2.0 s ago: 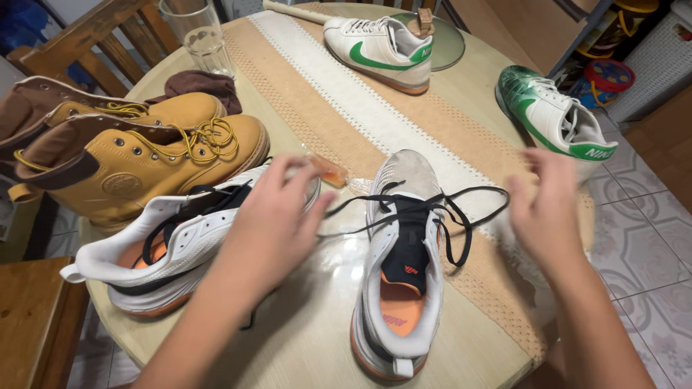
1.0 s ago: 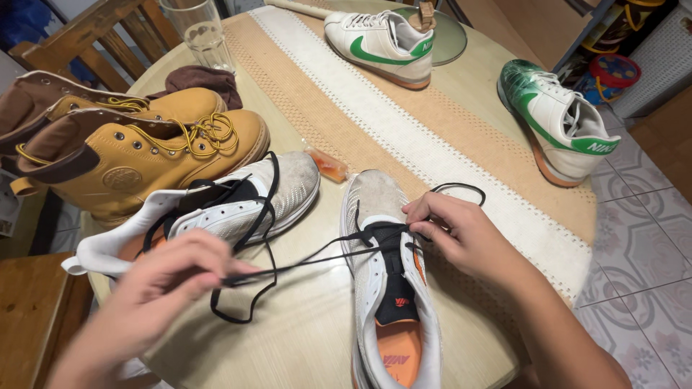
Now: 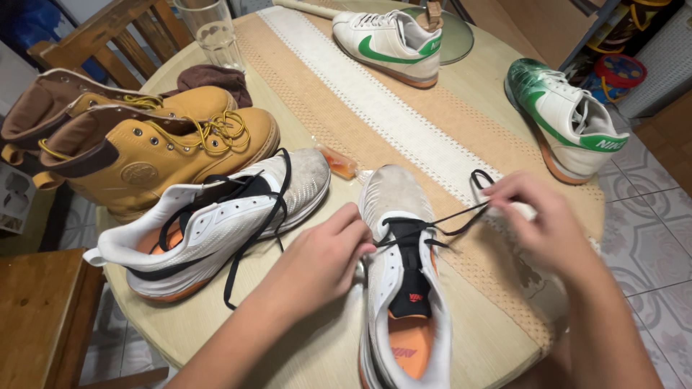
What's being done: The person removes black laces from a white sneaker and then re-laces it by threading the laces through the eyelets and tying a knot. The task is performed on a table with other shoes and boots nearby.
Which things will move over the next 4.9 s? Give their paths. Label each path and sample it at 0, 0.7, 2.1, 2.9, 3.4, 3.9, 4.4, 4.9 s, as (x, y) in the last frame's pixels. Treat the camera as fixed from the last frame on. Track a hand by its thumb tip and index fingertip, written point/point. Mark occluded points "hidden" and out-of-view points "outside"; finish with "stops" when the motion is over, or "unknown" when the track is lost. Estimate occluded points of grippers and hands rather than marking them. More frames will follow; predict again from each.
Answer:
white sneaker with black tongue: (405, 279) (390, 277) (388, 275) (389, 276) (390, 273) (378, 260) (382, 264) (388, 266)
black shoelace: (430, 227) (417, 230) (381, 249) (375, 215) (383, 181) (421, 148) (377, 169) (396, 174)
left hand: (369, 249)/(359, 241) (329, 259)/(328, 253) (362, 231)/(360, 219) (344, 199)/(344, 197) (349, 220)/(346, 214) (345, 160)/(350, 159) (341, 170)/(345, 178) (354, 181)/(356, 173)
right hand: (508, 207)/(505, 204) (420, 253)/(436, 203) (439, 222)/(420, 204) (391, 191)/(394, 183) (402, 172)/(406, 171) (439, 159)/(439, 158) (419, 211)/(421, 210) (430, 187)/(428, 185)

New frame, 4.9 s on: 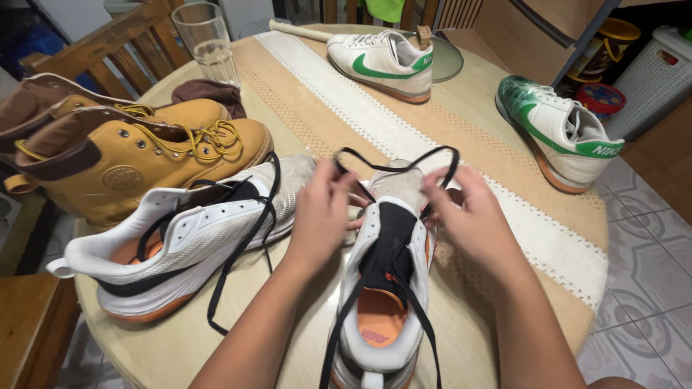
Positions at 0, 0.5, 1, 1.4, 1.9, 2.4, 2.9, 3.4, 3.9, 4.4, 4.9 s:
white sneaker with black tongue: (387, 270) (382, 267) (379, 266) (382, 264) (383, 271) (384, 275) (381, 266) (380, 268) (380, 266) (385, 264) (371, 245)
black shoelace: (395, 169) (386, 157) (381, 156) (380, 158) (379, 159) (382, 160) (379, 156) (382, 157) (384, 157) (393, 158) (393, 157)
left hand: (351, 180)/(353, 173) (367, 194)/(366, 187) (364, 199)/(365, 197) (328, 169)/(336, 174) (365, 207)/(364, 190) (364, 201)/(365, 193) (364, 199)/(368, 187) (356, 192)/(361, 188) (348, 181)/(343, 171) (371, 200)/(366, 163) (327, 161)/(315, 136)
right hand: (430, 185)/(427, 184) (445, 173)/(443, 172) (416, 215)/(414, 197) (429, 198)/(428, 199) (427, 208)/(420, 202) (422, 210)/(420, 209) (414, 212)/(414, 207) (421, 210)/(422, 206) (430, 201)/(424, 206) (432, 201)/(429, 202) (452, 174)/(452, 173)

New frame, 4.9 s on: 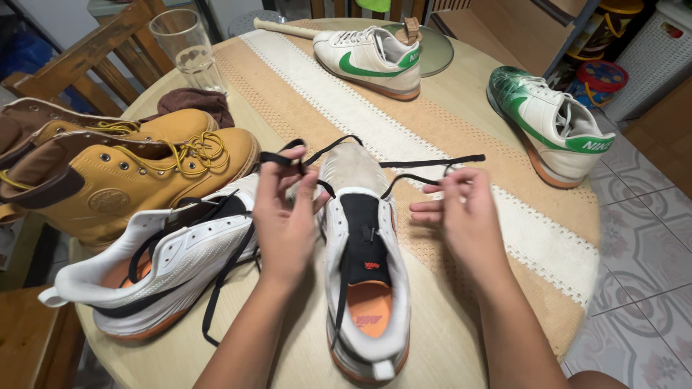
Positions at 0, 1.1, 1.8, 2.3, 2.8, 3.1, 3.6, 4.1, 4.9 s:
white sneaker with black tongue: (364, 257) (363, 257) (366, 257) (366, 259) (369, 268) (367, 264) (356, 275) stops
black shoelace: (384, 164) (386, 172) (387, 171) (382, 171) (348, 152) (344, 149) (356, 148) (394, 96) (319, 213)
left hand: (315, 173)/(301, 147) (293, 164)/(297, 163) (323, 180)/(311, 187) (336, 195)/(325, 196) (307, 180)/(305, 188) (329, 173)/(329, 177) (347, 146)/(365, 172) (229, 128)/(226, 100) (357, 229)/(315, 210)
right hand: (447, 178)/(447, 175) (386, 261)/(373, 194) (389, 236)/(385, 194) (385, 192)/(386, 195) (430, 155)/(429, 161) (420, 140)/(418, 139) (357, 196)/(372, 170) (423, 80)/(407, 90) (354, 148)/(354, 141)

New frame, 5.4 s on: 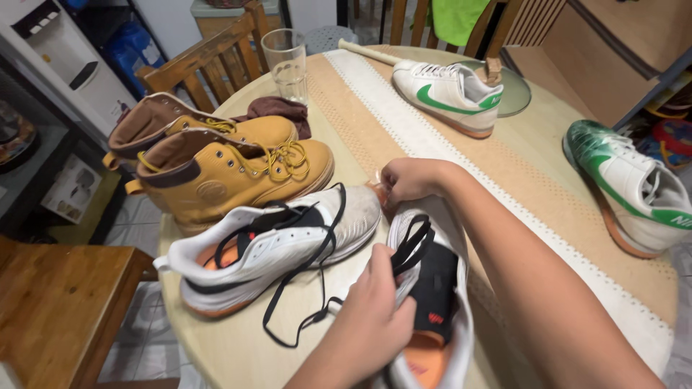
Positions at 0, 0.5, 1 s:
white sneaker with black tongue: (430, 297) (398, 233) (407, 223)
black shoelace: (409, 246) (367, 227) (377, 256)
orange item in clear plastic wrapper: (379, 191) (384, 80) (364, 75)
left hand: (407, 297)/(394, 261) (360, 255)/(352, 228) (362, 253)/(357, 255)
right hand: (390, 209)/(390, 191) (388, 107)/(395, 86) (385, 102)/(378, 91)

